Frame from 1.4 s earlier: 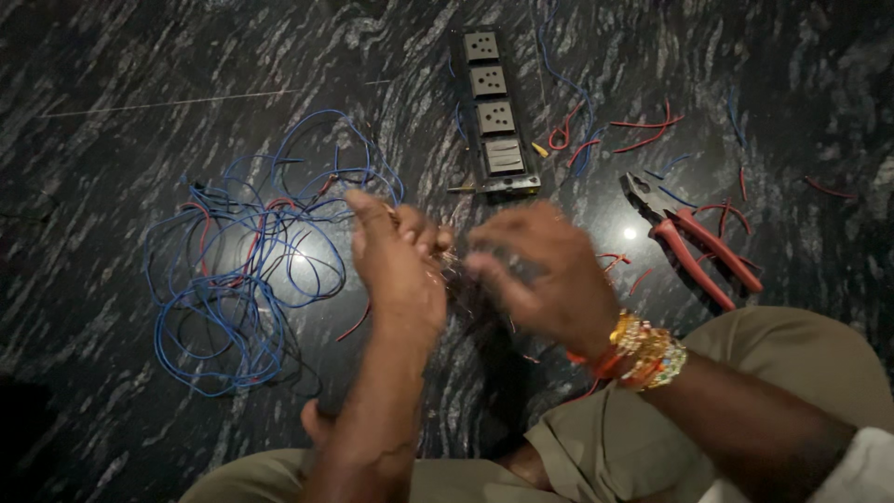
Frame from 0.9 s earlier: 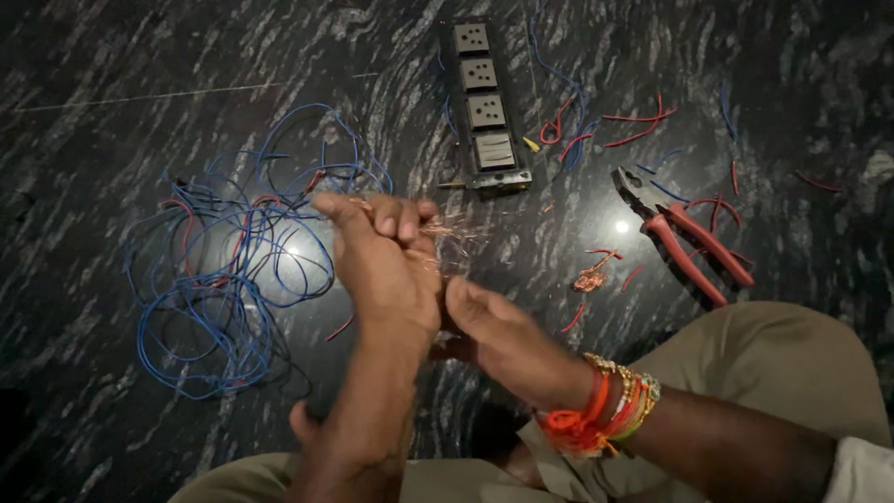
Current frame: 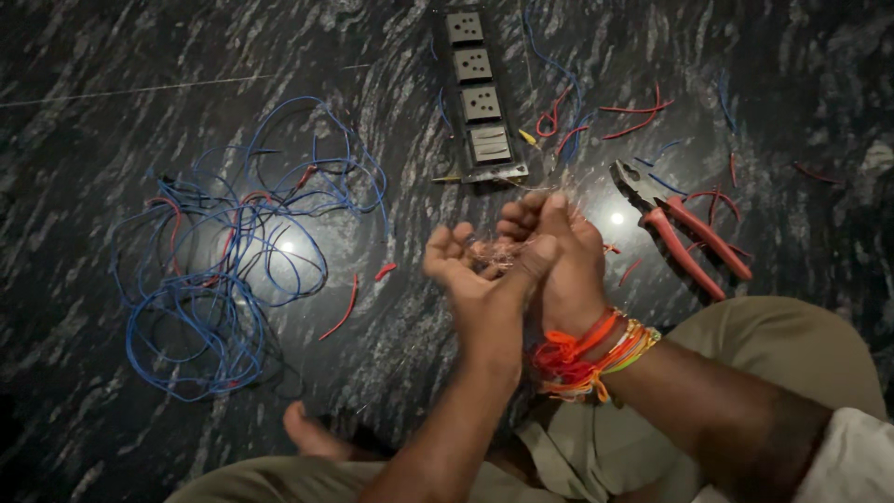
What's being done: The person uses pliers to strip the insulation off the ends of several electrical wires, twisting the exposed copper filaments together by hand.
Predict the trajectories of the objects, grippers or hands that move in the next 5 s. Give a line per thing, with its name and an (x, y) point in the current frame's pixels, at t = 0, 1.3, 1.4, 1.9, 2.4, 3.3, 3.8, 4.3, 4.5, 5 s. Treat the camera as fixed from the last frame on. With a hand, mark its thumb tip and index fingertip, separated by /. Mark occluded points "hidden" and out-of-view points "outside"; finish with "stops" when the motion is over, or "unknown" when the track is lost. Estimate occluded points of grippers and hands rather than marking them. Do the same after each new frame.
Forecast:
bundle of bare copper strands: (506, 249) (418, 258) (414, 261) (418, 252) (436, 243) (437, 248) (411, 256) (413, 265) (414, 259) (466, 241)
left hand: (543, 246)/(455, 226) (379, 206)/(410, 228) (387, 204)/(416, 230) (437, 208)/(446, 241) (457, 233)/(469, 242) (465, 205)/(464, 209) (366, 195)/(401, 210) (331, 187)/(370, 181) (356, 186)/(395, 179) (482, 209)/(502, 225)
right hand: (559, 194)/(530, 205) (495, 228)/(493, 217) (492, 215)/(500, 205) (462, 235)/(466, 231) (471, 265)/(454, 251) (480, 204)/(467, 191) (437, 279)/(414, 254) (435, 262)/(411, 261) (433, 267)/(424, 253) (482, 271)/(485, 276)

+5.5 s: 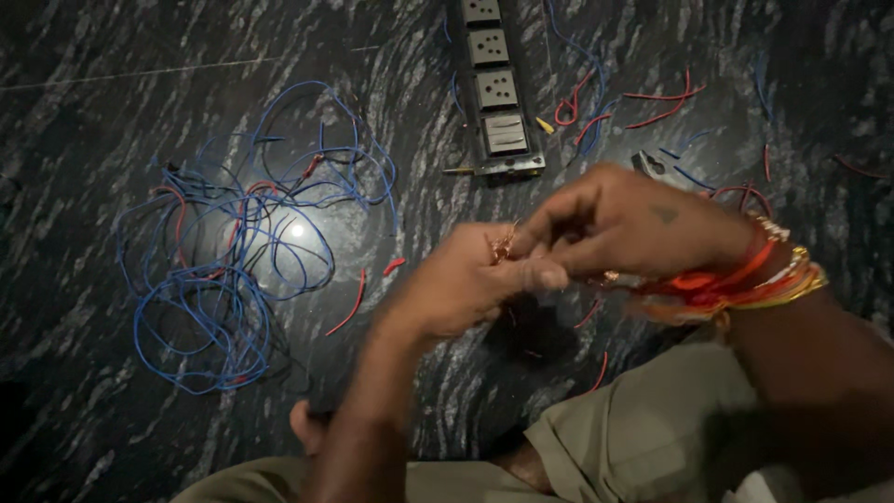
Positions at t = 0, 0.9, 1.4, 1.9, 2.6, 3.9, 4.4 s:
bundle of bare copper strands: (503, 247) (280, 196) (263, 201) (283, 194) (299, 194) (354, 203) (354, 206)
left hand: (560, 268)/(543, 281) (242, 135)/(303, 157) (206, 136)/(283, 149) (245, 131)/(318, 156) (265, 129)/(333, 158) (355, 143)/(384, 178) (356, 145)/(383, 181)
right hand: (548, 269)/(523, 253) (440, 353)/(404, 330) (518, 322)/(476, 293) (502, 294)/(499, 265) (508, 276)/(517, 269) (449, 306)/(442, 290) (483, 237)/(491, 246)

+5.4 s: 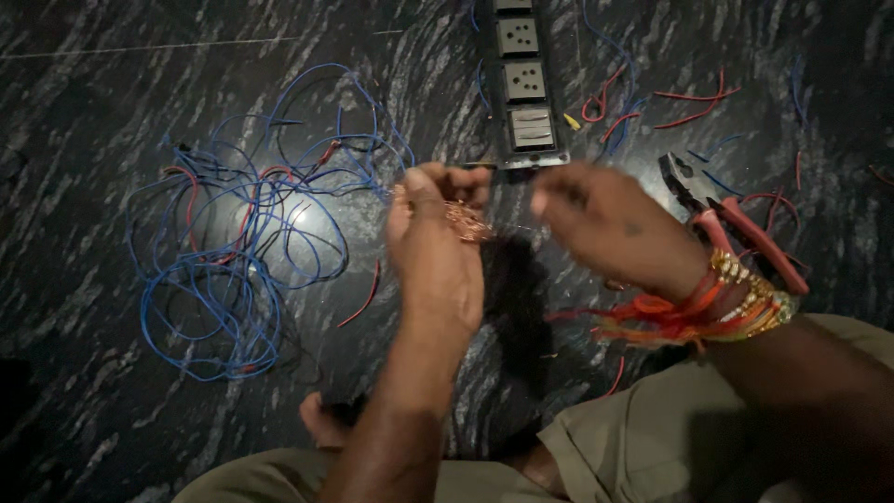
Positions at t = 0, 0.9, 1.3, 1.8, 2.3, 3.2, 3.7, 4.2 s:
bundle of bare copper strands: (461, 221) (472, 226) (483, 198) (503, 199) (543, 223) (528, 216) (605, 242) (600, 248)
left hand: (414, 171)/(445, 175) (406, 166)/(446, 186) (478, 167)/(491, 176) (526, 204)/(530, 187) (516, 210)/(523, 197) (529, 235)/(515, 189) (78, 360)/outside (190, 302)/(137, 290)
right hand: (531, 205)/(535, 200) (474, 249)/(469, 180) (516, 202)/(508, 203) (552, 173)/(544, 171) (536, 191)/(533, 220) (558, 194)/(538, 214) (643, 244)/(631, 238) (637, 257)/(634, 241)

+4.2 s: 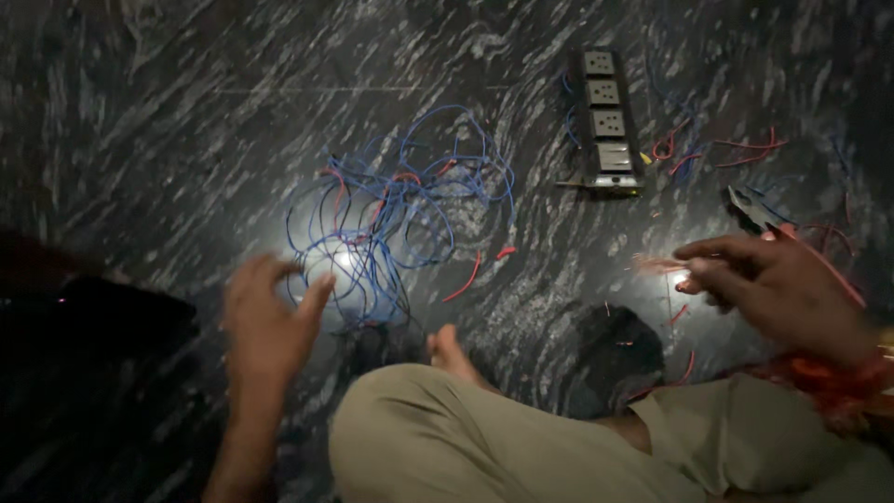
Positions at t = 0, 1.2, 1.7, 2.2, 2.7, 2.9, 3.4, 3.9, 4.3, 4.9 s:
bundle of bare copper strands: (662, 264) (613, 247) (618, 278) (612, 263) (624, 239) (609, 238) (620, 239) (614, 250) (615, 234) (633, 271)
left hand: (333, 275)/(296, 262) (605, 251)/(608, 259) (583, 286)/(589, 280) (601, 272)/(600, 274) (614, 240)/(615, 231) (587, 235)/(600, 236) (620, 241)/(630, 232) (608, 258)/(618, 254) (615, 242)/(613, 227) (622, 252)/(630, 254)
right hand: (697, 270)/(692, 260) (635, 278)/(635, 211) (632, 261)/(619, 264) (637, 265)/(623, 249) (636, 244)/(621, 239) (631, 242)/(625, 233) (615, 266)/(616, 266) (630, 257)/(617, 228) (647, 244)/(638, 227) (627, 265)/(619, 275)

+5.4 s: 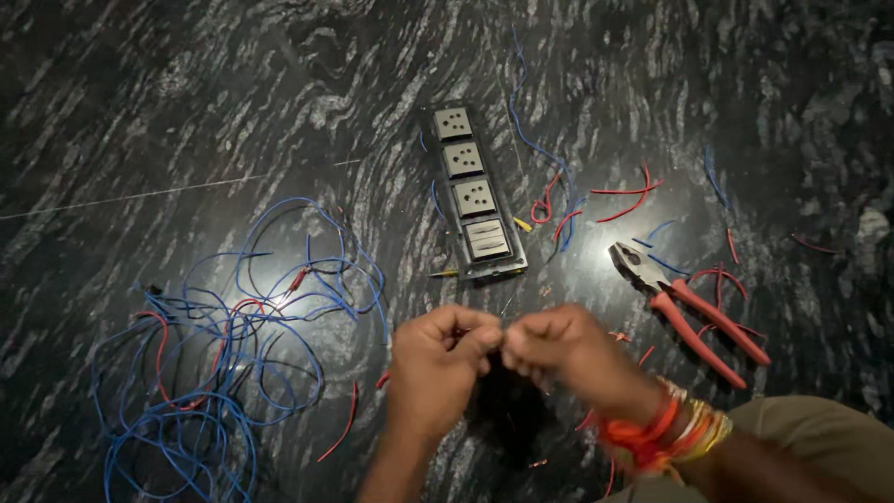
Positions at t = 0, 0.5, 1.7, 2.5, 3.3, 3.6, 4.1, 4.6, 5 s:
bundle of bare copper strands: (501, 335) (490, 339) (487, 318) (494, 287) (474, 296) (489, 297) (480, 309) (471, 308) (491, 307)
left hand: (495, 330)/(498, 328) (478, 333)/(485, 345) (482, 313)/(486, 316) (493, 291)/(492, 291) (470, 291)/(476, 314) (481, 300)/(484, 297) (470, 308)/(469, 310) (457, 293)/(459, 325) (484, 294)/(473, 324)
right hand: (508, 335)/(511, 365) (510, 349)/(486, 321) (499, 329)/(509, 343) (507, 277)/(493, 307) (482, 297)/(498, 301) (484, 286)/(495, 321) (487, 297)/(501, 335) (478, 319)/(481, 307) (494, 311)/(502, 336)

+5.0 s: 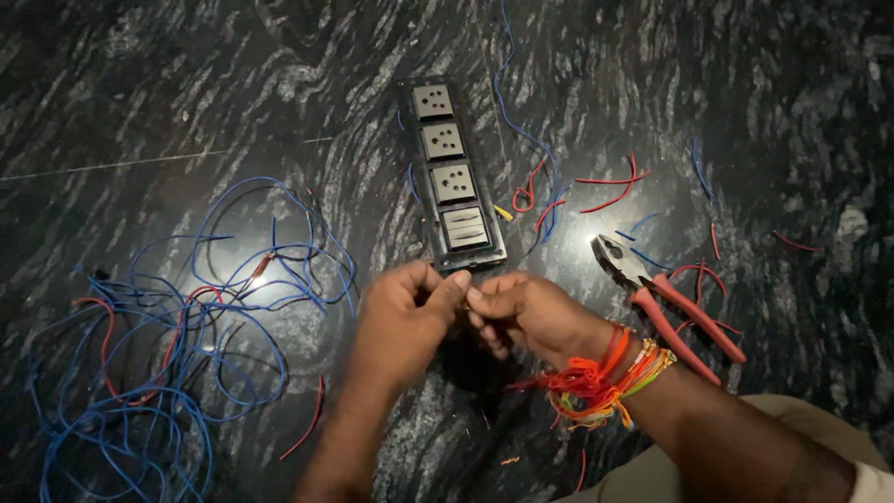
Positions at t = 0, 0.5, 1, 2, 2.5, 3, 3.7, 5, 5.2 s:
bundle of bare copper strands: (468, 291) (460, 289) (476, 281) (571, 356) stops
short black wire with copper tip: (319, 212) (319, 212) (319, 212) (319, 212) (319, 212) (315, 214) (214, 140) (475, 302) (452, 324)
left hand: (461, 277)/(449, 307) (453, 281)/(459, 311) (484, 290)/(474, 279) (462, 299)/(443, 295) (417, 298)/(389, 299) (340, 226)/(308, 228) (234, 168)/(230, 180) (476, 343)/(471, 351) (429, 351)/(436, 346)
right hand: (472, 294)/(479, 320) (474, 296)/(480, 298) (483, 280)/(501, 286) (582, 366)/(566, 360) (545, 304)/(537, 279) (531, 308)/(517, 287) (518, 307)/(516, 281) (491, 281)/(499, 275) (519, 250)/(530, 242)

